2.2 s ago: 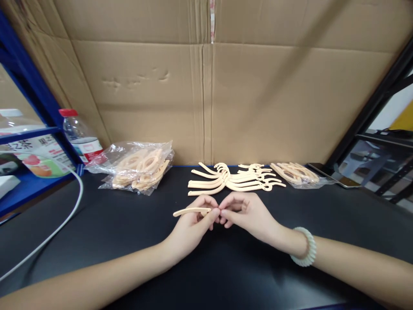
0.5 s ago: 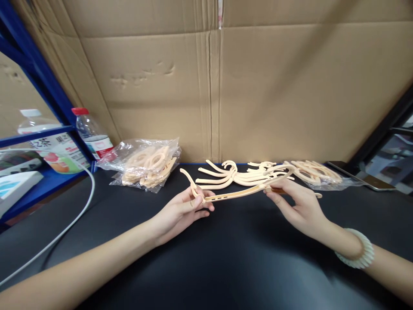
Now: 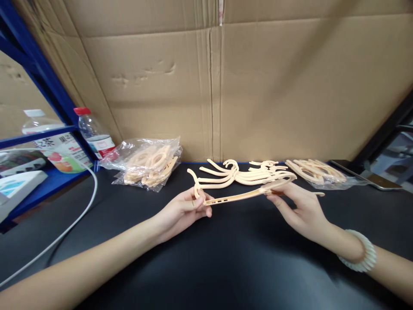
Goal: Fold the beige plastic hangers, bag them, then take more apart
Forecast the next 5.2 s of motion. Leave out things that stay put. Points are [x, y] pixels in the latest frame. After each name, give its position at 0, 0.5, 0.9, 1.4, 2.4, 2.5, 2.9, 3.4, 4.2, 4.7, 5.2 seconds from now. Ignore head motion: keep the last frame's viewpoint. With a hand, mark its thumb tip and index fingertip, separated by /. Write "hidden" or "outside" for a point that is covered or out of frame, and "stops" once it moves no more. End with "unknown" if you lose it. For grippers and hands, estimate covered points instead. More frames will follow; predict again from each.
beige plastic hanger: [265, 189] [262, 197] [261, 200] [259, 195] [259, 184] [259, 184] [260, 180] [262, 177] [241, 202] stops
beige hanger end piece: [197, 187] [197, 187] [196, 188] [193, 189] [185, 198] [184, 200] [183, 201] [193, 189] [177, 214] [179, 213] [179, 210]
left hand: [208, 200]/[203, 202] [210, 203]/[200, 203] [211, 206]/[198, 203] [212, 208]/[198, 205] [212, 204]/[201, 205] [213, 204]/[201, 206] [211, 201]/[195, 207] [221, 223]/[212, 234] [229, 277]/[242, 236] [230, 271]/[245, 242] [228, 268]/[245, 243]
right hand: [271, 195]/[265, 195] [269, 200]/[261, 200] [268, 201]/[261, 203] [268, 201]/[262, 199] [267, 197]/[262, 187] [266, 197]/[262, 186] [266, 196]/[262, 184] [267, 191]/[262, 181] [256, 210]/[247, 208] [256, 212]/[243, 208] [259, 209]/[244, 208]

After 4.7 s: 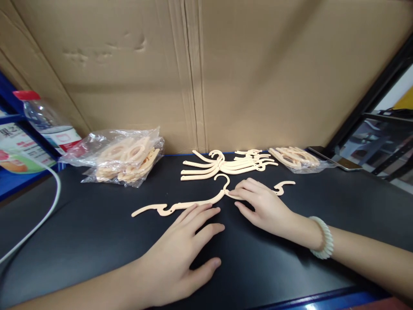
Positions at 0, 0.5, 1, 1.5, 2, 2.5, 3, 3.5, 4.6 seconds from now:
beige hanger end piece: [158, 208] [159, 205] [159, 205] [159, 205] [161, 199] stops
left hand: [213, 259]/[228, 230] [211, 256]/[228, 231] [212, 257]/[227, 231] [212, 254]/[225, 229] [214, 247]/[224, 224] [214, 245]/[223, 224] [211, 239]/[220, 220] [211, 239]/[220, 223] [207, 242]/[220, 226]
right hand: [238, 201]/[227, 197] [242, 197]/[228, 198] [243, 197]/[228, 197] [243, 196]/[228, 196] [242, 196]/[228, 195] [242, 196]/[228, 194] [268, 193]/[257, 175] [272, 172]/[270, 173] [258, 153]/[260, 153]

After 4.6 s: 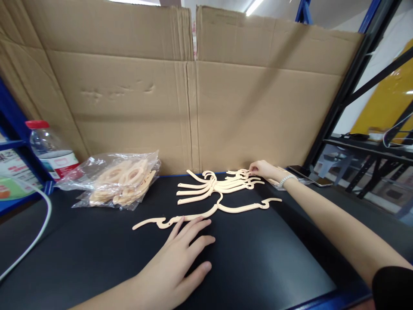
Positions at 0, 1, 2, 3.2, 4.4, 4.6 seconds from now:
beige plastic hanger: [213, 190] [213, 190] [213, 190] [218, 184] [247, 197] [248, 198]
beige hanger end piece: [248, 172] [240, 173] [217, 186] [182, 217] [169, 193] [171, 192]
left hand: [205, 261]/[217, 244] [203, 262]/[217, 246] [205, 251]/[213, 227] [198, 225]/[195, 227] [183, 202]/[181, 209] [183, 200]/[180, 208]
right hand: [248, 173]/[249, 173] [240, 173]/[241, 171] [223, 184]/[223, 187] [229, 187]/[229, 190] [253, 203]/[246, 202] [252, 203]/[247, 202]

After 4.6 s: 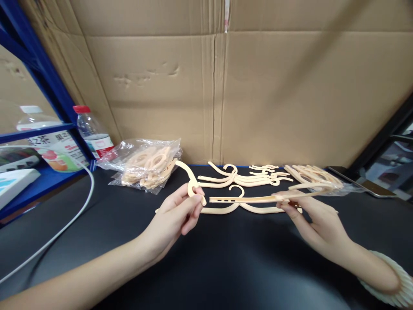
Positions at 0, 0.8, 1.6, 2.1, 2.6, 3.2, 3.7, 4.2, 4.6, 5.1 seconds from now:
beige plastic hanger: [279, 198] [280, 201] [280, 205] [280, 207] [276, 212] [272, 209] [271, 209] [269, 200] [276, 188] [267, 187]
beige hanger end piece: [192, 181] [182, 189] [195, 187] [201, 190] [200, 194] [197, 194] [192, 194] [182, 201] [189, 200] [181, 205]
left hand: [205, 191]/[201, 199] [208, 198]/[208, 201] [211, 202]/[206, 208] [213, 204]/[206, 210] [216, 209]/[203, 216] [216, 209]/[200, 214] [212, 207]/[198, 213] [211, 206]/[198, 212] [210, 202]/[210, 203] [230, 275]/[252, 278]
right hand: [286, 205]/[278, 203] [286, 205]/[278, 204] [286, 209]/[277, 208] [285, 209]/[276, 210] [283, 214]/[273, 216] [280, 218]/[273, 218] [280, 218]/[274, 218] [274, 215]/[269, 206] [279, 205]/[276, 198] [274, 204]/[268, 195]

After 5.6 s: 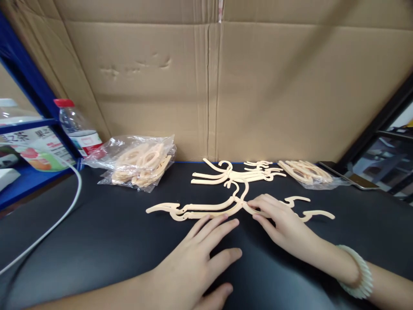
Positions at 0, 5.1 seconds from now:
right hand: [256, 213]/[246, 211] [266, 156]/[267, 153]

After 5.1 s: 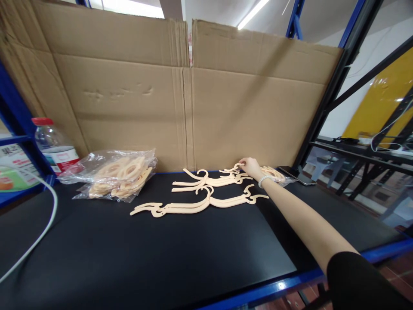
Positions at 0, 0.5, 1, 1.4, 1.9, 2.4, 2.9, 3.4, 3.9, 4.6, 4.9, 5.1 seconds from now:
beige plastic hanger: [203, 183] [203, 183] [203, 183] [203, 183] [203, 183] [204, 184] [222, 165] [229, 189] [235, 191] [233, 192] stops
beige hanger end piece: [237, 166] [229, 163] [205, 187] [194, 202] [183, 206] [176, 207] [169, 198] [157, 197] [160, 197] [161, 198] [163, 201] [163, 202]
right hand: [237, 165]/[239, 162] [233, 163]/[230, 165] [211, 189]/[210, 197] [205, 201]/[204, 207] [209, 189]/[208, 194] [219, 184]/[222, 187] [231, 173]/[228, 176] [234, 193]/[236, 198] [237, 195]/[237, 198] [236, 195]/[233, 197] stops

